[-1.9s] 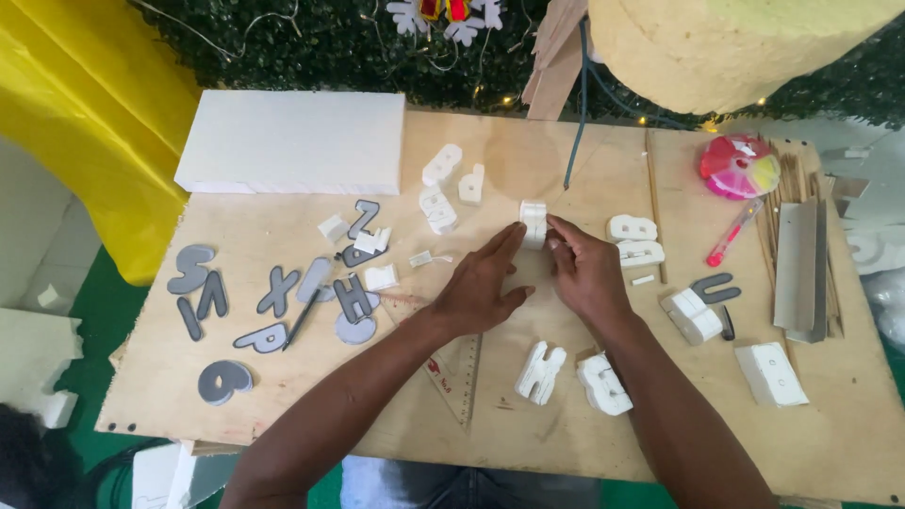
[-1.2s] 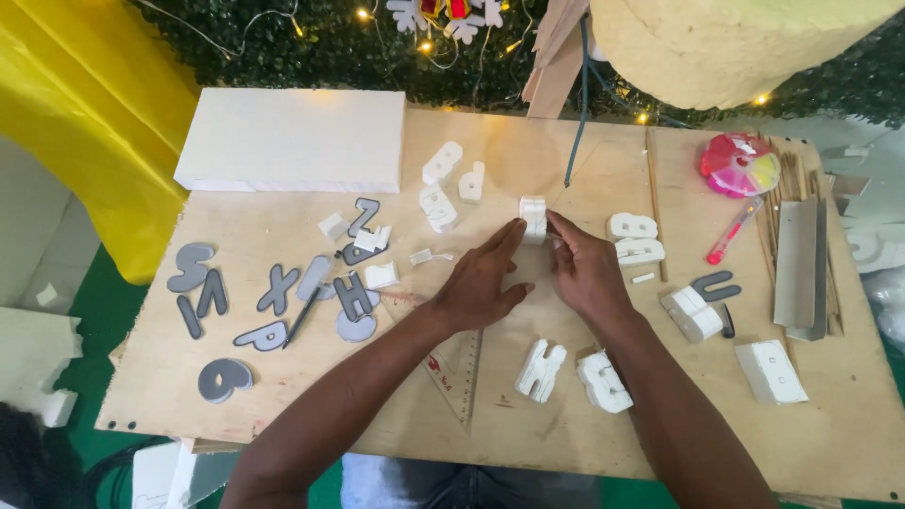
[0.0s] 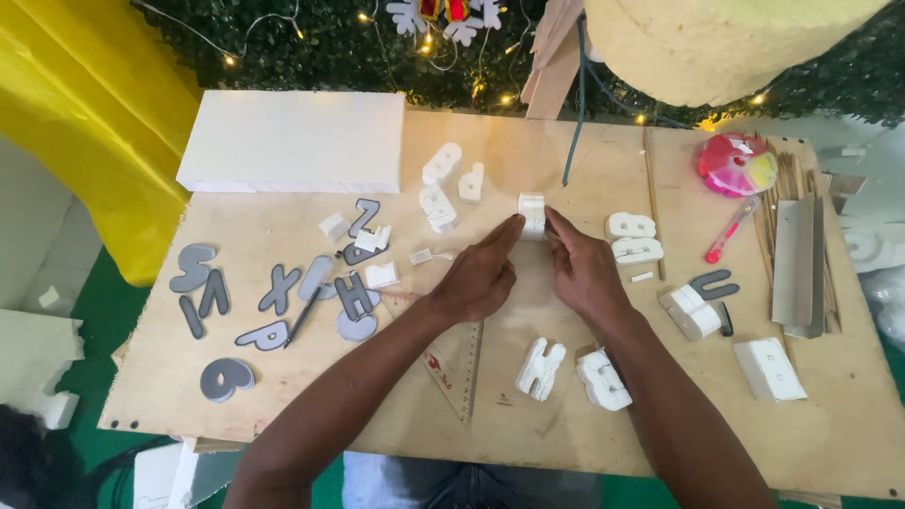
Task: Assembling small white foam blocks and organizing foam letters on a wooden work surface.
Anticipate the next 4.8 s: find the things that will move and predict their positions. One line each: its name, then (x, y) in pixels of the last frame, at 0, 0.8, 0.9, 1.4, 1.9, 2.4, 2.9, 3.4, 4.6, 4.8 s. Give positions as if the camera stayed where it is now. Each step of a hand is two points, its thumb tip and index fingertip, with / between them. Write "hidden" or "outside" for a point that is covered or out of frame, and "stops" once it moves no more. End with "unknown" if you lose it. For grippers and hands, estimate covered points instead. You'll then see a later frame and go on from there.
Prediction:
white foam letter block sliced into two layers: (532, 215) (532, 214) (531, 213) (532, 210) (533, 203) (536, 193) (508, 170) (428, 195) (513, 279) (511, 282)
left hand: (507, 265)/(522, 221) (506, 265)/(521, 218) (506, 264)/(521, 218) (506, 263)/(519, 215) (515, 247)/(523, 202) (543, 196)/(528, 180) (511, 173)/(507, 146) (431, 203)/(415, 172) (511, 302)/(488, 269) (512, 307)/(491, 272)
right hand: (559, 246)/(546, 209) (560, 250)/(547, 209) (559, 248)/(548, 208) (556, 245)/(547, 206) (555, 245)/(553, 203) (563, 241)/(560, 205) (564, 250)/(565, 212) (566, 253)/(565, 216) (524, 312)/(530, 273) (521, 317)/(522, 274)

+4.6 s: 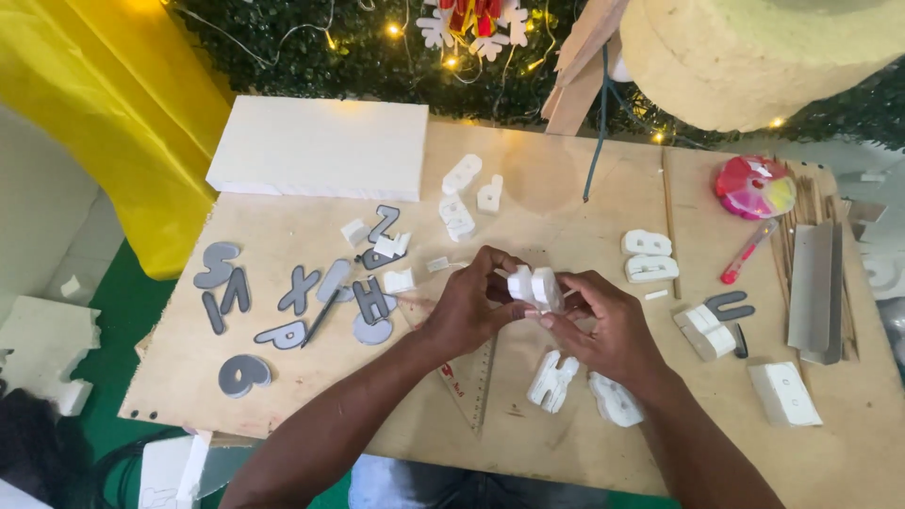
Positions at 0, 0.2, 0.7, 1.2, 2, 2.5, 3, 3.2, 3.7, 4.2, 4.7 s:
white foam letter block sliced into two layers: (533, 287) (532, 290) (527, 292) (449, 198) (458, 207) stops
thick white foam letter U block: (706, 332) (706, 332) (706, 332) (706, 332) (706, 332) (701, 330) (602, 308) (571, 283) (561, 279) (550, 273) (550, 270)
left hand: (532, 309)/(510, 276) (532, 314)/(512, 279) (522, 307)/(509, 273) (440, 197)/(424, 179) (438, 198)/(422, 184) (467, 239)/(468, 231) (485, 257)/(493, 255) (500, 271)/(508, 269) (530, 300)/(542, 272) (533, 298)/(541, 265) (533, 284)/(541, 257)
right hand: (544, 320)/(552, 282) (541, 324)/(543, 282) (534, 326)/(540, 279) (557, 331)/(549, 294) (737, 274)/(737, 256) (698, 346)/(713, 325) (615, 319)/(622, 290) (574, 295)/(587, 274) (589, 292)/(585, 266) (567, 296)/(561, 262) (570, 293)/(563, 260)

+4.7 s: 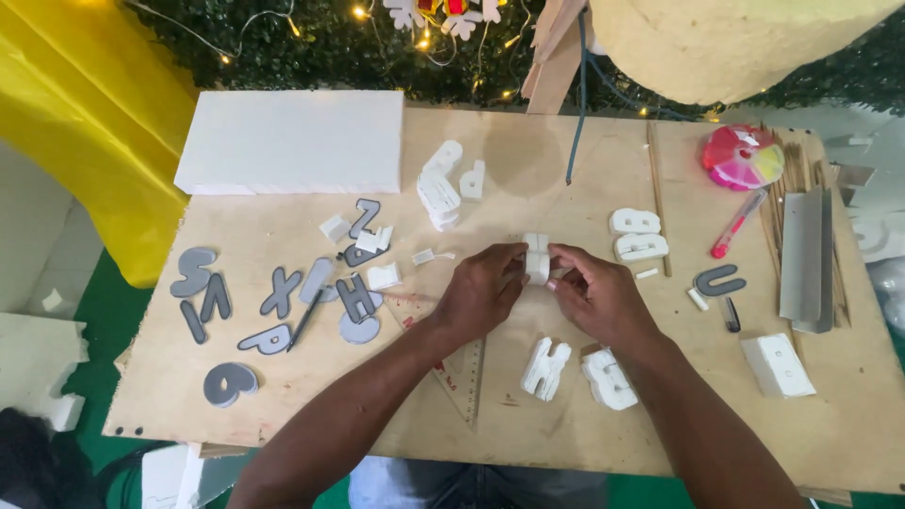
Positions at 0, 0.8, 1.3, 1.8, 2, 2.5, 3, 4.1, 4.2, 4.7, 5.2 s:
thick white foam letter U block: (536, 259) (537, 254) (536, 251) (535, 248) (536, 247) stops

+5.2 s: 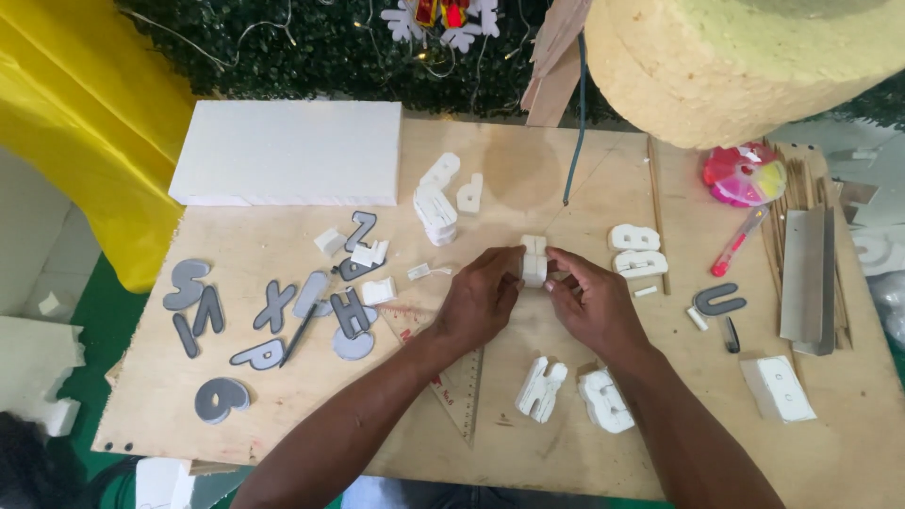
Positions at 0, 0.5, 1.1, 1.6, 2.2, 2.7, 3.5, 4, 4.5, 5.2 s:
thick white foam letter U block: (533, 260) (533, 258) (533, 257) (533, 255) (535, 254) (535, 250) (534, 248) stops

